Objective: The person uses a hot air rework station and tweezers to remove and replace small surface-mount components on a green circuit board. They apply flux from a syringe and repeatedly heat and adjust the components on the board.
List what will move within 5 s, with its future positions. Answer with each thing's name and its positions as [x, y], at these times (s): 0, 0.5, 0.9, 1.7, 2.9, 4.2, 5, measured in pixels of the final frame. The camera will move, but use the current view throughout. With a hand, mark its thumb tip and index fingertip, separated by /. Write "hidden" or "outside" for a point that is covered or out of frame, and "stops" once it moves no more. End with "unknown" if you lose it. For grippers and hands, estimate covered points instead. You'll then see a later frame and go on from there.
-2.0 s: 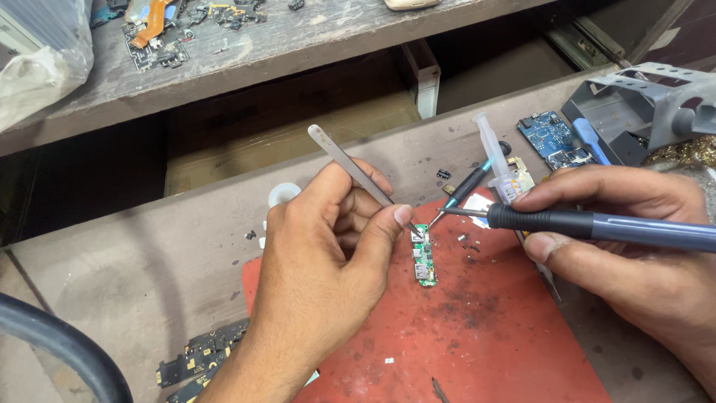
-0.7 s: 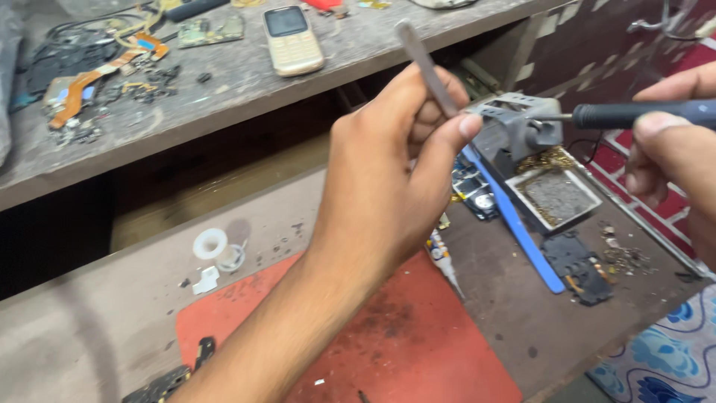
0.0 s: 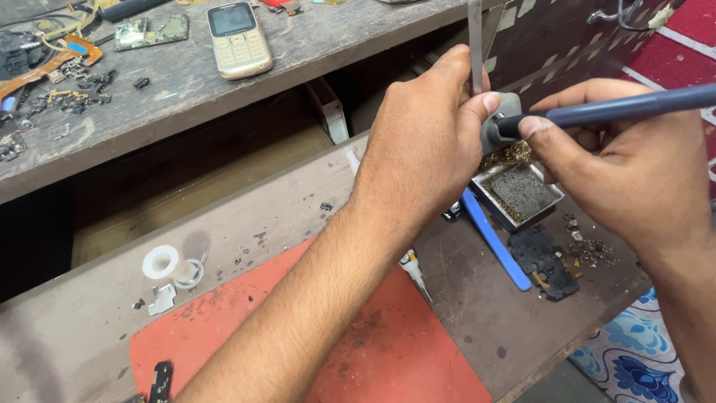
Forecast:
blue-handled soldering iron: [587, 114] [479, 153] stops
metal tweezers: [477, 56] [479, 85] [482, 98] [307, 229] outside outside [202, 238]
left hand: [493, 93]/[478, 86] [495, 106]/[480, 99] [495, 128]/[486, 116] [215, 265]/[187, 228] outside unknown
right hand: [527, 121]/[534, 114] [520, 157]/[563, 106] [500, 185]/[511, 168] [273, 245]/[254, 227] outside outside [178, 300]/[176, 225]

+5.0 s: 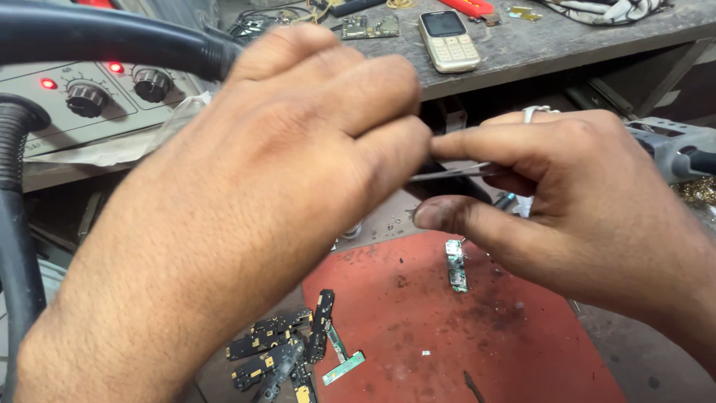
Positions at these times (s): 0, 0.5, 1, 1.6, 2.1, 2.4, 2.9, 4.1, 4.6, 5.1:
metal tweezers: [464, 171] [464, 137] [462, 140] [590, 156] [544, 210] [542, 217] [546, 214] [508, 221] [514, 225] [514, 225]
black hot air gun with hose: [302, 84] [398, 117] [392, 130] [381, 146] [382, 150] [381, 161] stops
flux syringe with blue label: [520, 198] [520, 198] [520, 198] [520, 198] [520, 198] [520, 198] [520, 198] [520, 198] [526, 202] [576, 164]
left hand: [377, 181]/[392, 165] [369, 189]/[309, 122] [436, 183]/[377, 90] [424, 187]/[360, 84] [424, 195]/[360, 97] [429, 197]/[363, 102] [429, 199]/[361, 106] [429, 200]/[361, 105] [429, 202]/[359, 106] [431, 204]/[366, 110]
right hand: [434, 217]/[438, 159] [427, 170]/[428, 136] [418, 191]/[423, 149] [562, 179]/[518, 197] [523, 244]/[520, 221] [528, 247]/[518, 228] [534, 244]/[535, 214] [499, 228]/[525, 213] [532, 208]/[543, 178] [576, 183]/[643, 76]

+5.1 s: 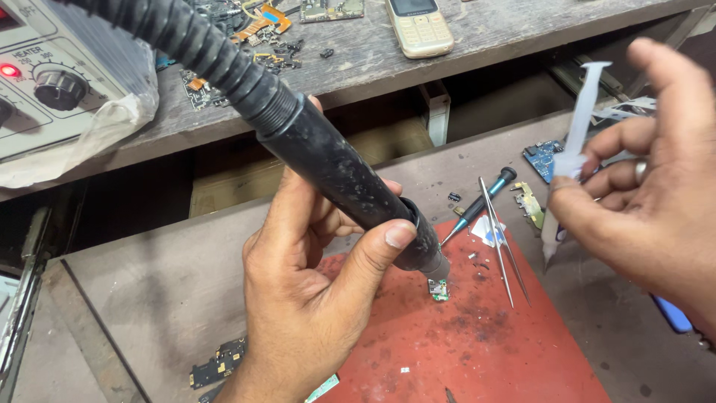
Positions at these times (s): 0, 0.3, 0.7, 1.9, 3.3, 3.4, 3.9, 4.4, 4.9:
flux syringe with blue label: [567, 168] [584, 159] [552, 186] [550, 204] [554, 218] stops
left hand: [405, 226]/[323, 116] [400, 226]/[314, 115] [394, 222]/[311, 115] [396, 222]/[313, 121] [395, 226]/[308, 121] stops
right hand: [564, 185]/[637, 64] [599, 176]/[688, 42] [559, 210]/[624, 93] [547, 221]/[645, 113] [542, 232]/[527, 212] [543, 233]/[526, 215] [546, 230]/[534, 209] [542, 233]/[527, 215] [541, 233]/[531, 213]

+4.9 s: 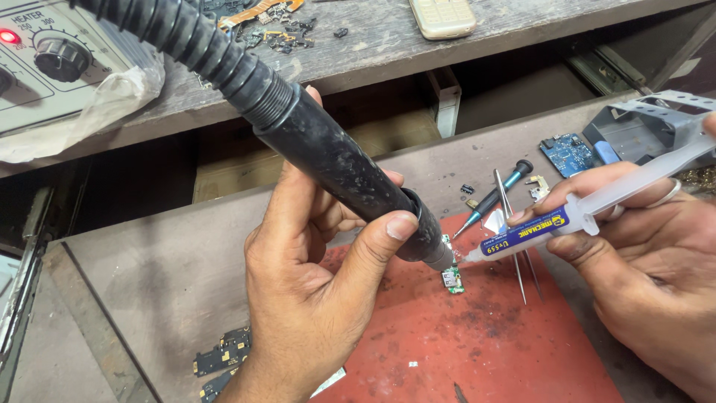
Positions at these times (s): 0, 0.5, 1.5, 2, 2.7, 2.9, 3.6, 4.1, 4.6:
metal tweezers: [514, 233] [514, 233] [514, 233] [514, 233] [514, 233] [514, 233] [527, 212] [552, 189] [551, 217]
flux syringe with blue label: [575, 215] [574, 213] [643, 168] [580, 157] [542, 189] stops
right hand: [556, 228]/[546, 207] [554, 227]/[547, 203] [605, 188]/[605, 159] [565, 177]/[578, 106] [556, 181]/[561, 178] [503, 247]/[540, 247] [529, 218]/[552, 224] [550, 207]/[529, 166] [544, 233]/[542, 210]

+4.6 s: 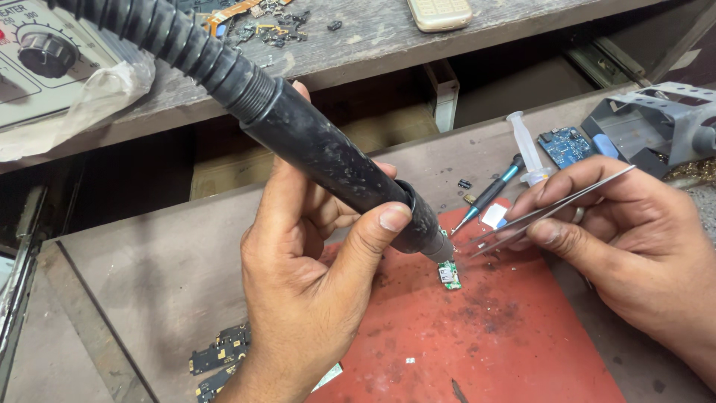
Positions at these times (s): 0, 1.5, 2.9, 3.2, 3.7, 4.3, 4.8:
metal tweezers: [550, 209] [547, 222] [544, 222] stops
right hand: [543, 227]/[541, 203] [541, 230]/[541, 217] [539, 234]/[537, 215] [537, 238]/[535, 219] stops

